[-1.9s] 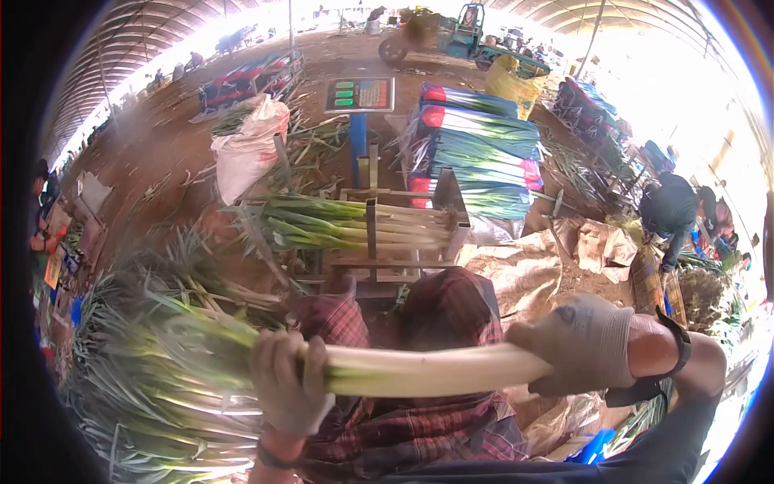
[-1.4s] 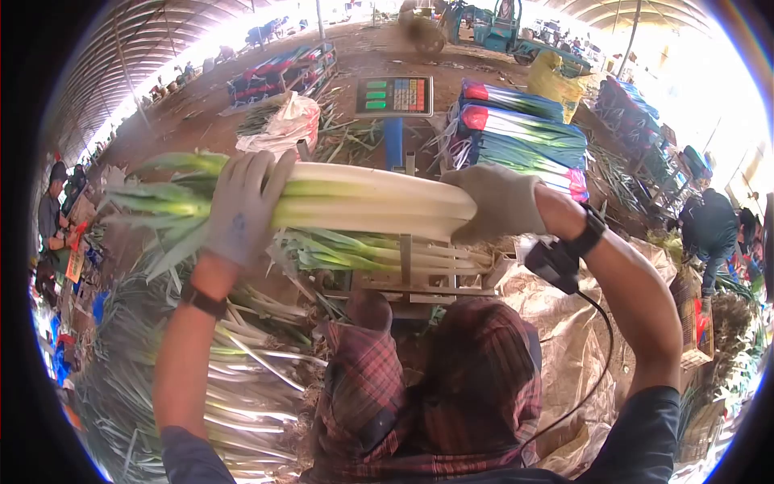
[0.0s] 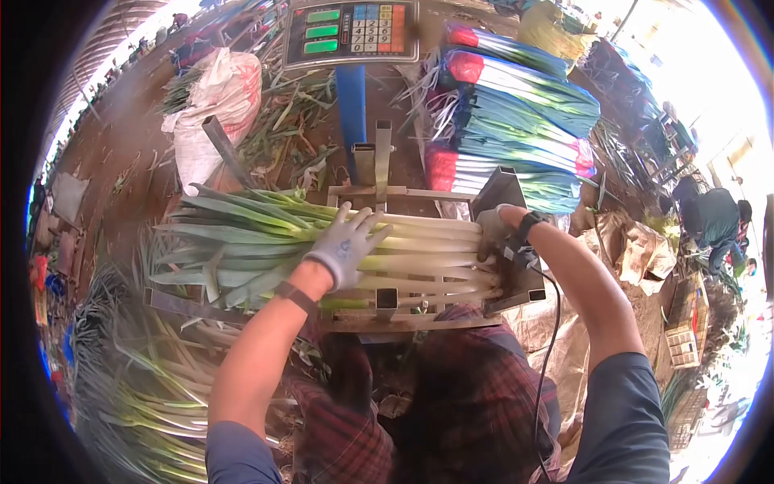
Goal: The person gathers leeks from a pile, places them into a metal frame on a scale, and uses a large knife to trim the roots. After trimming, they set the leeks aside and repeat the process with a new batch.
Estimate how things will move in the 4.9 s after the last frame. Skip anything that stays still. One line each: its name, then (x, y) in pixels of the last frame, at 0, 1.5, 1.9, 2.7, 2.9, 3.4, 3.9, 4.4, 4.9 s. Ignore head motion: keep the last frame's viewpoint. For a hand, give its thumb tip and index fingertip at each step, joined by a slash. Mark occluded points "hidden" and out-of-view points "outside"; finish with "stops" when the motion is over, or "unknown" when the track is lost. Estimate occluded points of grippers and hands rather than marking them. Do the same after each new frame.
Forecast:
bunch of leeks: (345, 238) (325, 233) (313, 225) stops
left hand: (363, 271)/(385, 227) (331, 271)/(322, 226) (260, 250)/(246, 222) (185, 246)/(190, 228) (175, 246)/(174, 238) (204, 264)/(206, 239) (229, 240)/(232, 247) (151, 248)/(147, 237) (220, 287)/(209, 267)
right hand: (481, 262)/(483, 253) (477, 224)/(480, 220) (397, 249)/(400, 218) (398, 249)/(402, 218) (399, 250)/(403, 219) (391, 253)/(392, 215) (346, 270)/(338, 220) stops

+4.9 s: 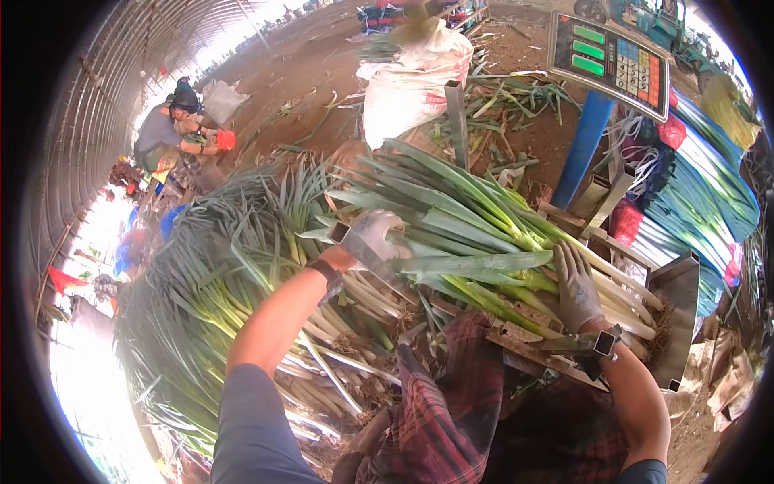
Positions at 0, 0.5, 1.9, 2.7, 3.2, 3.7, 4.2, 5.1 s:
left hand: (405, 253)/(399, 227) (327, 202)/(334, 186) (497, 296)/(491, 265) (355, 97)/(357, 67) (338, 463)/(339, 420) (318, 478)/(321, 462) outside (271, 461)/(264, 464)
right hand: (541, 293)/(559, 243) (542, 293)/(560, 243) (568, 307)/(566, 275) (563, 317)/(565, 284) (612, 317)/(611, 296) outside outside outside

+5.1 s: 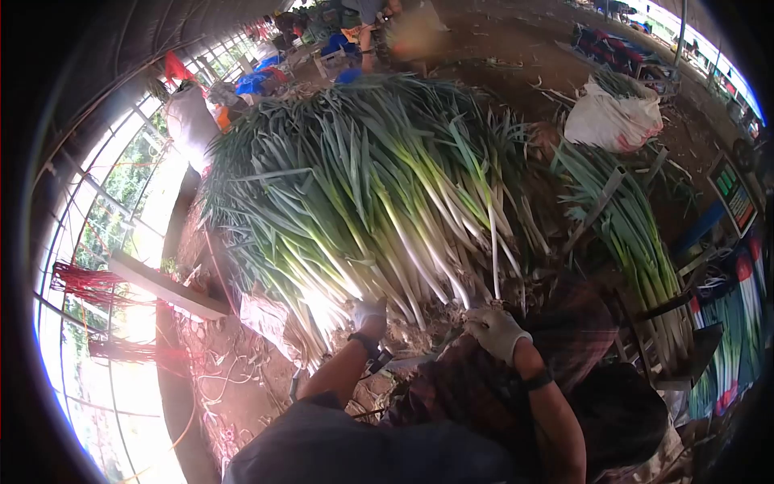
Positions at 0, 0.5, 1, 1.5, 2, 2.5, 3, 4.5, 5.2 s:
bunch of leeks: hidden (345, 242) (345, 261) (344, 264) (343, 266) (348, 261) (357, 264) (607, 264) (672, 232)
left hand: (383, 299)/(362, 302) (381, 291)/(371, 297) (379, 299)/(381, 304) (376, 302)/(386, 303) (398, 324)/(406, 321) (395, 324)/(398, 317) (334, 259)/(359, 251) (574, 189)/(577, 176) (648, 164)/(646, 173)
right hand: (468, 326)/(469, 317) (469, 326)/(470, 319) (403, 330)/(408, 330) (398, 343)/(402, 340) (395, 327)/(401, 326) (400, 330)/(406, 335) (443, 378)/(445, 359) (684, 414)/(694, 399) (707, 329)/(709, 328)

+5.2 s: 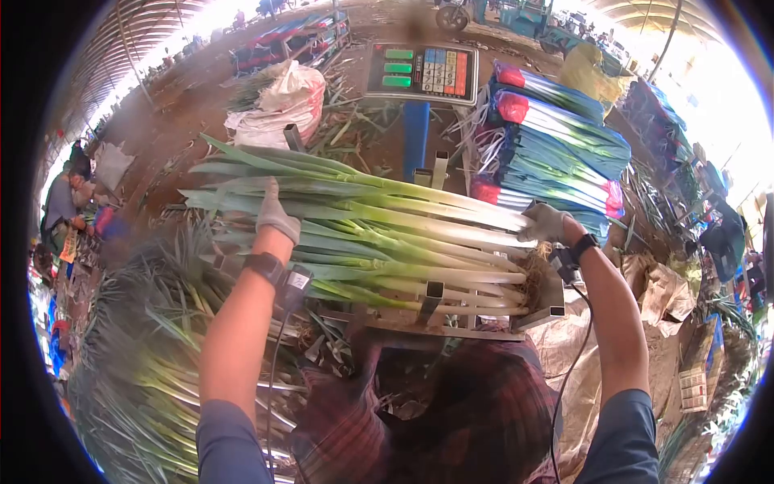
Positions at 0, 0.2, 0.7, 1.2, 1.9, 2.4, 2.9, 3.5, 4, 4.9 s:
bunch of leeks: (369, 203) (379, 215) (375, 228) (363, 243) stops
left hand: (271, 177)/(285, 183) (300, 196)/(304, 201) (271, 394)/(280, 386) (260, 467)/(264, 462) (246, 453)/(224, 440) (310, 456)/(305, 445) (219, 412)/(205, 411) (221, 387)/(198, 405) (212, 390)/(208, 405) (211, 387)/(216, 393)
right hand: (519, 241)/(522, 230) (514, 243)/(520, 234) (492, 246)/(485, 226) (473, 238)/(465, 217) (456, 432)/(433, 420) outside outside outside/(258, 481) (261, 482)/(264, 479) (255, 475)/(258, 473)

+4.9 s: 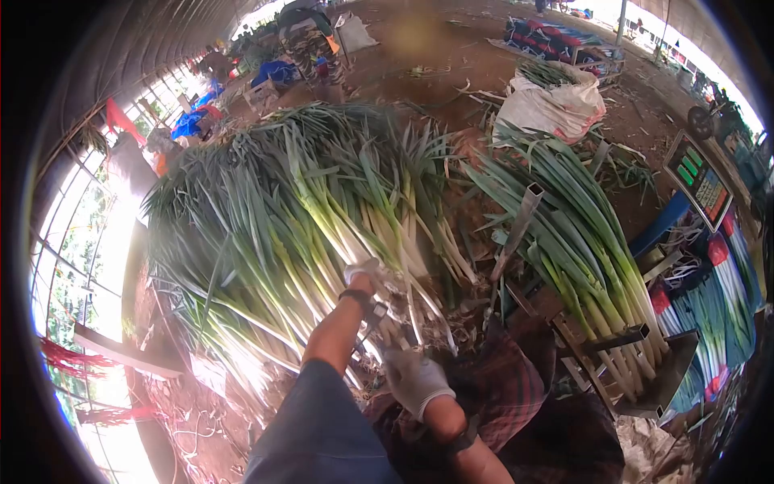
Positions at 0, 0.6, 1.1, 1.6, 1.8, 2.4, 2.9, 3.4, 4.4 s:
bunch of leeks: (351, 236) (336, 294) (328, 302) (322, 329) (325, 327) (385, 422) (431, 447) (421, 446) (423, 441)
left hand: (376, 260)/(371, 267) (383, 361)/(396, 365) (377, 372)/(380, 356) (354, 373)/(365, 361) (356, 361)/(378, 359) (388, 408)/(409, 401) (421, 425)/(427, 412) (401, 400)/(396, 393) (352, 356)/(358, 328)
right hand: (389, 363)/(391, 362) (384, 377)/(390, 375) (357, 400)/(367, 408) (366, 423)/(372, 412) (350, 429)/(357, 418) outside outside outside outside

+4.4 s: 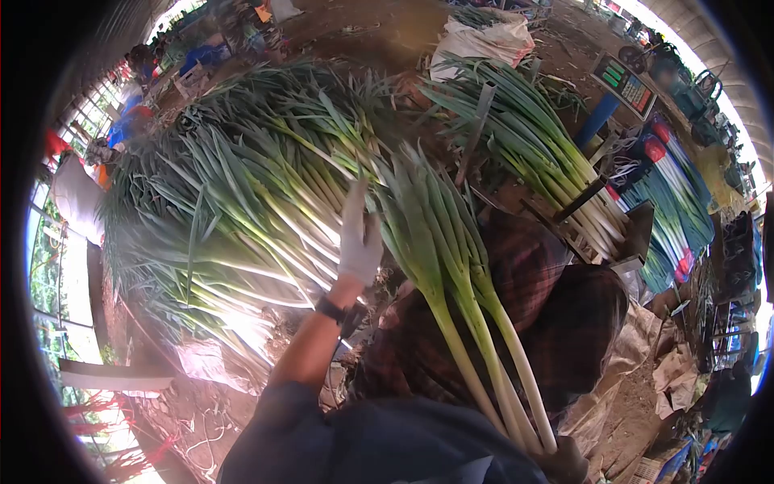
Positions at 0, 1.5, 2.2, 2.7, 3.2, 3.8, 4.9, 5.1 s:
bunch of leeks: (460, 296) (455, 295) (452, 299) (460, 306) (468, 304) (490, 317) (590, 210) (599, 123)
left hand: (376, 222)/(376, 195) (386, 221)/(380, 218) (385, 224)/(397, 222) (459, 267)/(450, 224) (442, 307)/(453, 269) (522, 360)/(554, 323) (536, 209)/(565, 177) (550, 104)/(587, 85)
right hand: (526, 452)/(530, 452) (524, 451)/(531, 447) (525, 452)/(533, 444) (525, 453)/(539, 445) (541, 453)/(544, 446) (603, 437)/(608, 412) (693, 277)/(699, 252) (679, 219)/(689, 192)

